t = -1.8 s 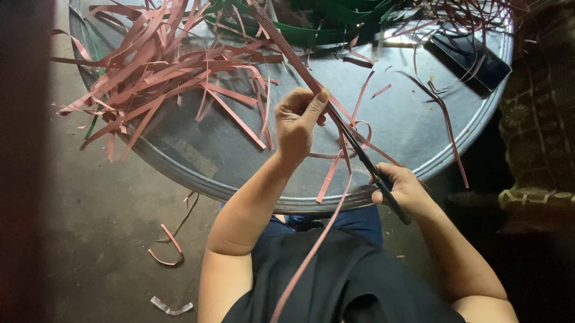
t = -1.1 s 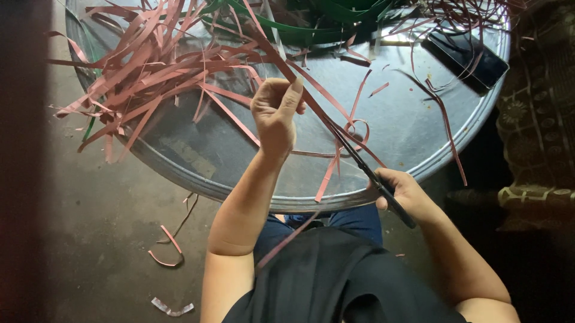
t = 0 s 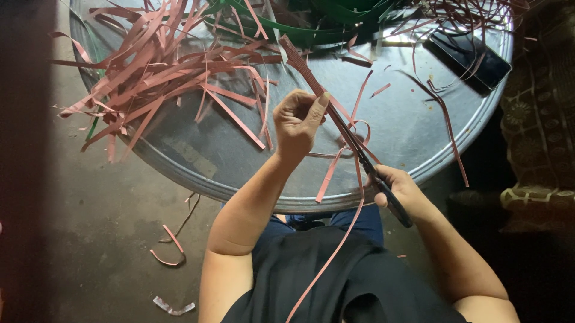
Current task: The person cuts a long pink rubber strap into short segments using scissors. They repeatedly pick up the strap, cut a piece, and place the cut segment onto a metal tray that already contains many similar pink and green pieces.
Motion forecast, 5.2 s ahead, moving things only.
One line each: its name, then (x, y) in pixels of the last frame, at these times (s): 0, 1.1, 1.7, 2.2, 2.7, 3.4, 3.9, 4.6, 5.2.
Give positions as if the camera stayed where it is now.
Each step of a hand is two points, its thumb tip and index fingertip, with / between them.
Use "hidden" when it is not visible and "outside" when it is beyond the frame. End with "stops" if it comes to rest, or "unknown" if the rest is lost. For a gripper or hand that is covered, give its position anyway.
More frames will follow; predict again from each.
long pink strap: (345, 133) (343, 151) (352, 160) (352, 161) (357, 166) (363, 175) (363, 178) (366, 178) (369, 184)
left hand: (327, 96)/(321, 105) (296, 84)/(296, 88) (305, 92)/(304, 96) (309, 94)/(307, 96) (310, 91)/(305, 87) (317, 95)/(306, 82) (316, 94)/(306, 81) (318, 94)/(313, 86) (327, 98)/(323, 95)
right hand: (376, 200)/(367, 183) (371, 208)/(366, 191) (381, 214)/(359, 187) (365, 203)/(358, 186) (365, 202)/(361, 184) (386, 210)/(361, 184) (371, 202)/(363, 185) (369, 202)/(366, 187) (379, 206)/(364, 184)

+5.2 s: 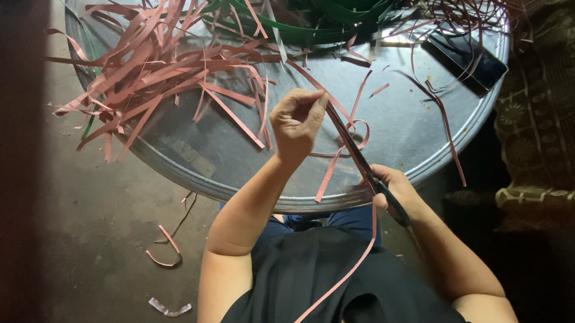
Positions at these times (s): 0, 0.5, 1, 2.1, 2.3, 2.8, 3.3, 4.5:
black-handled scissors: (371, 174) (371, 172) (367, 172) (360, 175) (360, 175) (364, 176) (420, 171) (400, 122)
long pink strap: (369, 183) (371, 184) (371, 189) (363, 190) (363, 190) (364, 190) (255, 81) (270, 36)
left hand: (328, 97)/(324, 94) (327, 98)/(327, 93) (321, 106)/(329, 89) (331, 118)/(339, 102) (332, 118)/(339, 104) (332, 112)/(337, 103) (202, 63)/(198, 49) (243, 68)/(241, 63)
right hand: (379, 205)/(363, 183) (375, 197)/(364, 184) (384, 195)/(368, 196) (369, 199)/(351, 194) (368, 199)/(348, 193) (369, 196)/(351, 183) (434, 207)/(412, 182) (405, 141)/(424, 126)

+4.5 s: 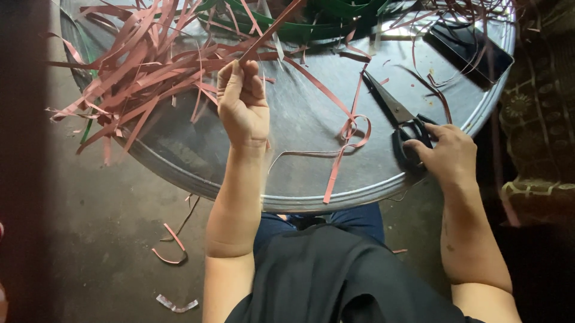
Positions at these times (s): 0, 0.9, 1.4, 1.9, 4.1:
long pink strap: (265, 36) (385, 89) hidden hidden hidden
pink strap with curled end: (351, 121) (351, 121) (351, 121) (339, 116) (302, 79)
left hand: (238, 70)/(236, 65) (353, 117)/(349, 112) (322, 111)/(338, 97) (323, 101)/(329, 90) (272, 86)/(286, 84)
right hand: (407, 139)/(426, 123) (412, 61)/(404, 63) unknown

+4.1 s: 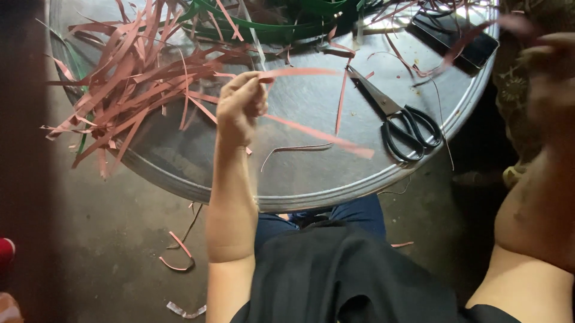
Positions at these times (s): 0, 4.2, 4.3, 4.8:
pink strap with curled end: (283, 74) (315, 47) (294, 39) (245, 46)
left hand: (256, 83)/(270, 80) (319, 109)/(323, 110) (316, 102)/(319, 102) (309, 92)/(306, 78)

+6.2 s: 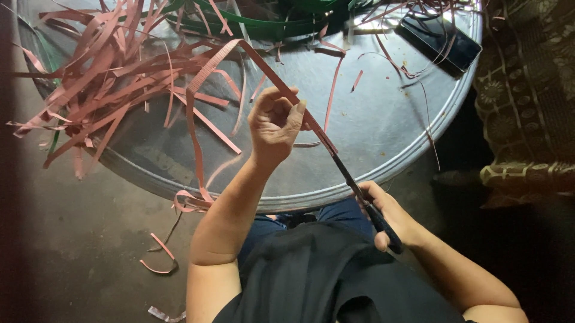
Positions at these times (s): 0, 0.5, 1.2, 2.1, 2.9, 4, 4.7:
pink strap with curled end: (208, 67) (211, 84) (214, 88) (219, 85) (229, 101) (259, 121) (243, 108)
left hand: (304, 104)/(298, 90) (306, 108)/(301, 93) (310, 111)/(305, 95) (312, 110)/(307, 98) (293, 92)/(292, 86) (314, 107)/(308, 105) (287, 93)/(286, 82)
right hand: (386, 249)/(351, 195) (392, 252)/(349, 190) (383, 239)/(355, 202) (367, 226)/(358, 202) (379, 234)/(370, 214) (381, 229)/(367, 207) (380, 226)/(368, 207)

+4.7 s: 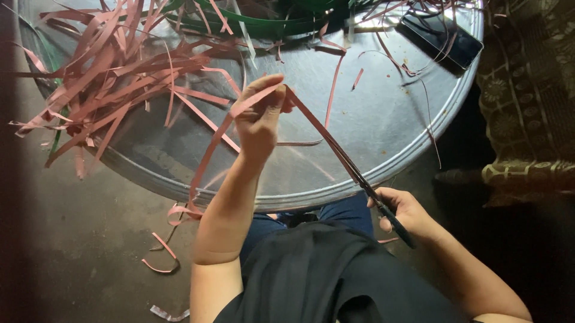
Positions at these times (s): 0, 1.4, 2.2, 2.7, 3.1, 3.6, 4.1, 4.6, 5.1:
pink strap with curled end: (241, 108) (257, 129) (270, 137) (282, 146) (282, 147) (282, 150) (273, 148) (226, 113) (236, 135)
left hand: (285, 92)/(284, 81) (294, 101)/(295, 100) (305, 105)/(304, 107) (312, 111)/(309, 110) (315, 109)/(310, 109) (316, 110)/(311, 111) (314, 111)/(312, 112) (296, 97)/(299, 105) (313, 102)/(314, 110)
right hand: (379, 225)/(367, 206) (380, 229)/(364, 206) (379, 228)/(362, 204) (390, 233)/(360, 204) (385, 227)/(358, 199) (372, 225)/(361, 205) (369, 220)/(362, 202) (367, 219)/(363, 201) (371, 216)/(360, 198)

